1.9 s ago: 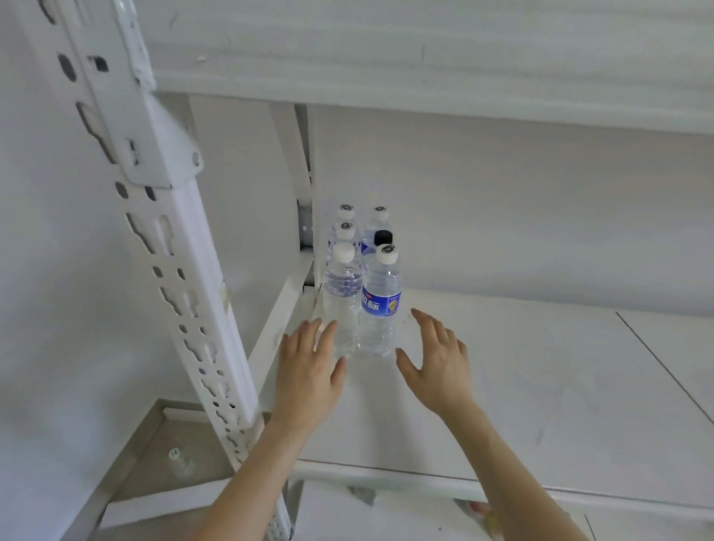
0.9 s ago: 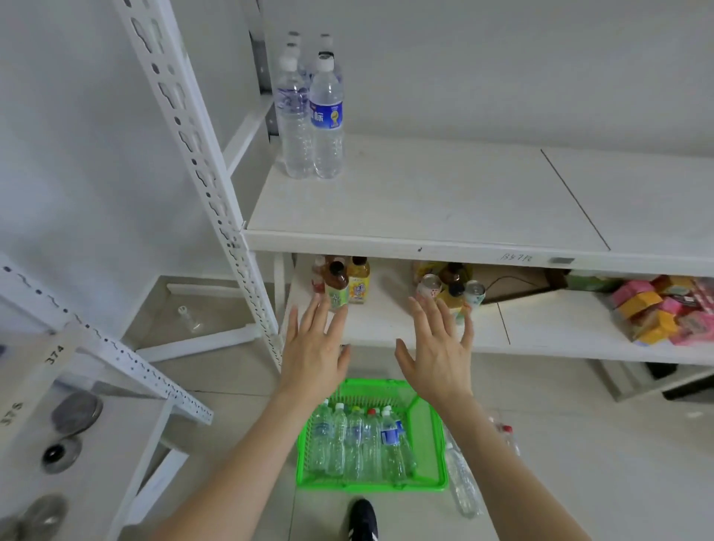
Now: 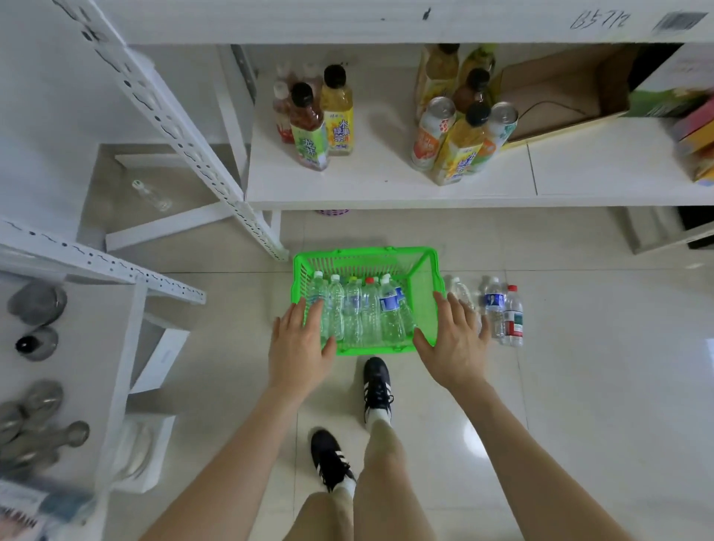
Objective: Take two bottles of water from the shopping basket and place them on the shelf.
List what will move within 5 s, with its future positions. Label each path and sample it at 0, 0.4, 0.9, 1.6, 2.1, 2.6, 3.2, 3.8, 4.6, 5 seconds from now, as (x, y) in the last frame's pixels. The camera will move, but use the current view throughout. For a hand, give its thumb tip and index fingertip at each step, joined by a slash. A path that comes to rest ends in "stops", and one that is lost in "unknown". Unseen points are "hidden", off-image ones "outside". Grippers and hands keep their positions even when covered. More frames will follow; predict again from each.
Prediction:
clear water bottle with green cap: (353, 311) (353, 311) (353, 311) (353, 307) (356, 309) (347, 312) (354, 307) (329, 324) (239, 137) outside
water bottle with blue label and white cap: (390, 311) (390, 311) (390, 311) (391, 308) (395, 310) (394, 303) (407, 296) (404, 312) (623, 17) outside
left hand: (331, 342)/(316, 308) (353, 308)/(339, 287) (358, 315)/(344, 299) (360, 310)/(343, 297) (363, 306)/(349, 299) (356, 305)/(336, 306) (362, 302)/(342, 300) (343, 331)/(316, 310) (315, 229)/(168, 43) outside
right hand: (416, 327)/(439, 293) (402, 301)/(418, 279) (389, 316)/(402, 301) (383, 311)/(398, 301) (389, 310)/(397, 302) (389, 303)/(396, 294) (403, 294)/(407, 289) (393, 317)/(405, 292) (581, 43)/outside outside

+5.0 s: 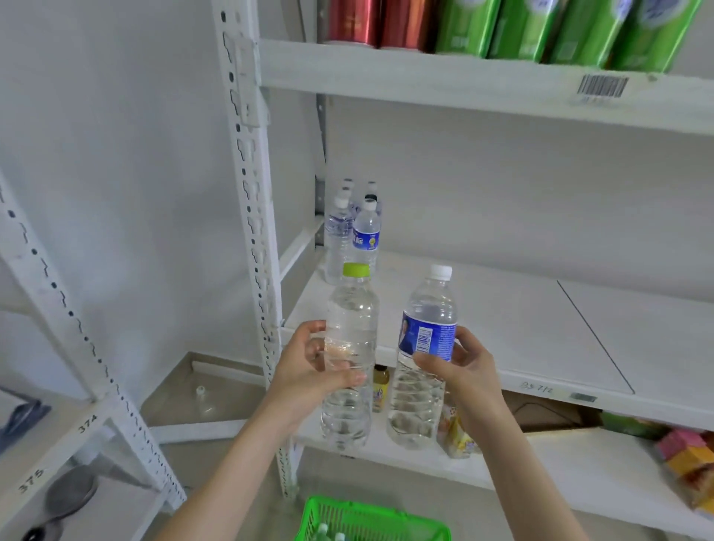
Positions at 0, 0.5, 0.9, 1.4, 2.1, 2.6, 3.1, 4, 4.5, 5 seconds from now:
clear water bottle with green cap: (349, 356) (334, 289) (335, 273) (334, 274) (339, 266) stops
water bottle with blue label and white cap: (423, 357) (378, 286) (368, 269) stops
left hand: (361, 380)/(332, 327) (338, 290)/(326, 267) (344, 274)/(329, 255) (340, 277)/(327, 252) (342, 272)/(334, 248) (339, 279)/(325, 249) (331, 348)/(330, 324) outside outside outside
right hand: (415, 363)/(427, 334) (363, 279)/(381, 265) (357, 266)/(372, 248) (357, 270)/(372, 248) (357, 265)/(374, 244) (361, 270)/(380, 254) (377, 343)/(393, 320) outside outside outside

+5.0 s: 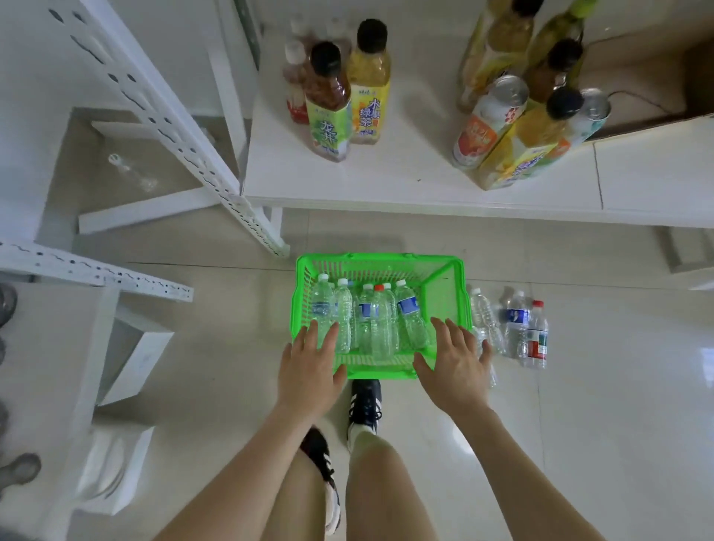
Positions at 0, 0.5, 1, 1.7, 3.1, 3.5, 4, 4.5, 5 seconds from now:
clear water bottle with white cap: (343, 316) (343, 316) (342, 310) (345, 313) (329, 321) (233, 353) hidden hidden hidden
clear water bottle with red cap: (380, 323) (380, 323) (380, 323) (389, 321) (422, 335) (408, 404) hidden hidden hidden
left hand: (345, 366)/(334, 321) (348, 334)/(331, 315) (354, 318)/(333, 304) (356, 314)/(335, 309) (352, 329)/(318, 314) (282, 379)/(216, 318) unknown
right hand: (417, 352)/(436, 319) (390, 333)/(406, 316) (377, 321)/(392, 311) (381, 324)/(399, 311) (417, 339)/(427, 313) (399, 387)/(425, 306) unknown

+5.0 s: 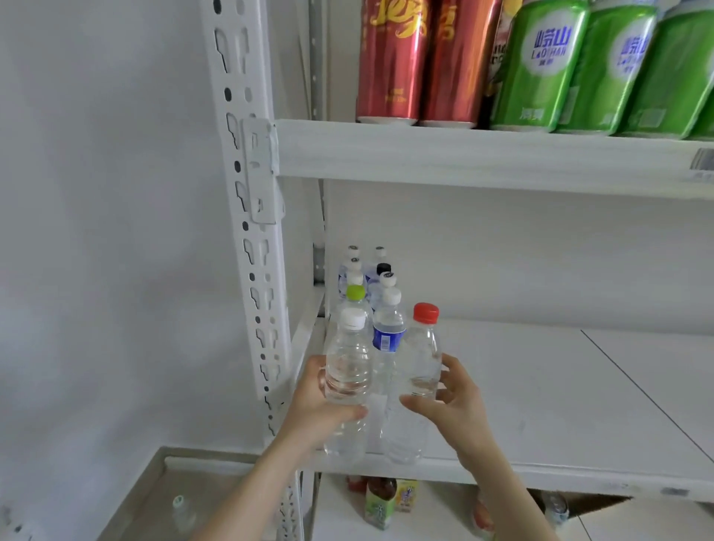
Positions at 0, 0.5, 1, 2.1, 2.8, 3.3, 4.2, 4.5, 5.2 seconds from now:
clear water bottle with white cap: (348, 386) (350, 384) (348, 387) (355, 371) (339, 358) stops
clear water bottle with red cap: (413, 384) (398, 378) (398, 379) (394, 370) (375, 358) stops
left hand: (366, 414)/(343, 368) (364, 398)/(344, 359) (363, 399)/(346, 360) (363, 406)/(343, 359) (369, 530)/(366, 471) outside outside outside outside
right hand: (403, 402)/(423, 357) (387, 393)/(405, 350) (390, 389)/(406, 349) (389, 391)/(412, 362) (447, 524)/(460, 470) outside outside outside outside

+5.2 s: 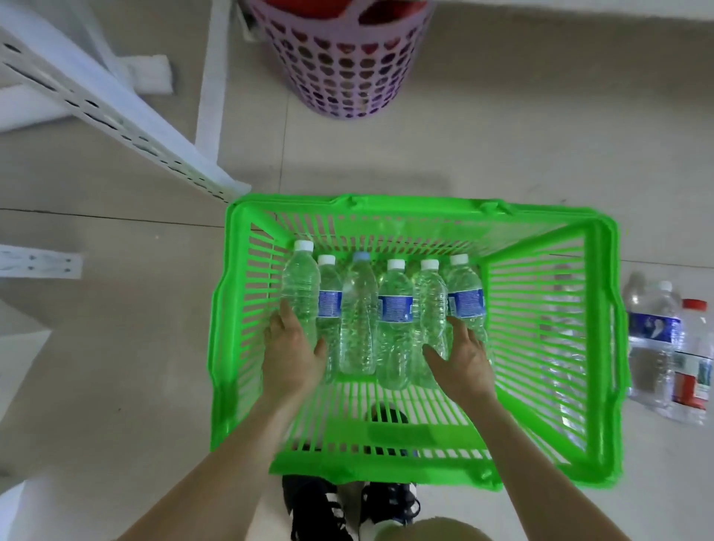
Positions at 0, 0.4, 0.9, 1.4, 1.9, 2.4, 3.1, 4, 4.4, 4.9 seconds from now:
clear water bottle with white cap: (299, 299) (300, 302) (306, 306) (312, 318) (316, 347) (278, 448) hidden hidden hidden hidden
clear ribbed water bottle with white cap: (430, 321) (431, 323) (440, 330) (445, 335) (444, 342) (528, 413) hidden hidden hidden hidden
left hand: (325, 336)/(279, 299) (322, 323)/(283, 305) (323, 322)/(287, 308) (339, 316)/(296, 312) (343, 348)/(302, 333) (335, 460)/(281, 422) unknown
right hand: (422, 345)/(452, 317) (415, 330)/(449, 316) (430, 330)/(448, 322) (438, 336)/(447, 330) (436, 348)/(450, 333) (514, 441)/(526, 384) unknown

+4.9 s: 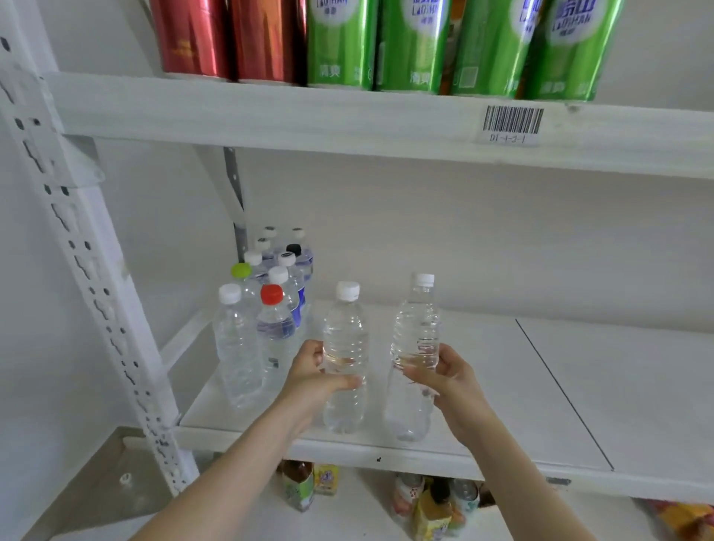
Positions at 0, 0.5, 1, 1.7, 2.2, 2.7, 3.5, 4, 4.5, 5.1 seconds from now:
clear water bottle with white cap: (345, 358) (347, 313) (339, 294) (337, 286) (334, 279) (334, 277) (334, 277) (334, 277) (334, 277) hidden
clear ribbed water bottle with white cap: (414, 357) (394, 305) (374, 292) (368, 287) (362, 280) (362, 278) (362, 278) (362, 278) (362, 278) hidden
left hand: (361, 382)/(338, 352) (361, 329)/(339, 309) (350, 310)/(330, 292) (348, 316)/(322, 297) (347, 309)/(322, 289) (341, 311)/(316, 295) (363, 389)/(349, 356) (368, 490)/(354, 441) outside outside
right hand: (402, 373)/(411, 350) (388, 318)/(395, 302) (369, 308)/(377, 289) (364, 314)/(371, 294) (358, 306)/(367, 286) (363, 306)/(376, 288) (405, 376)/(411, 347) (419, 490)/(431, 447) outside outside

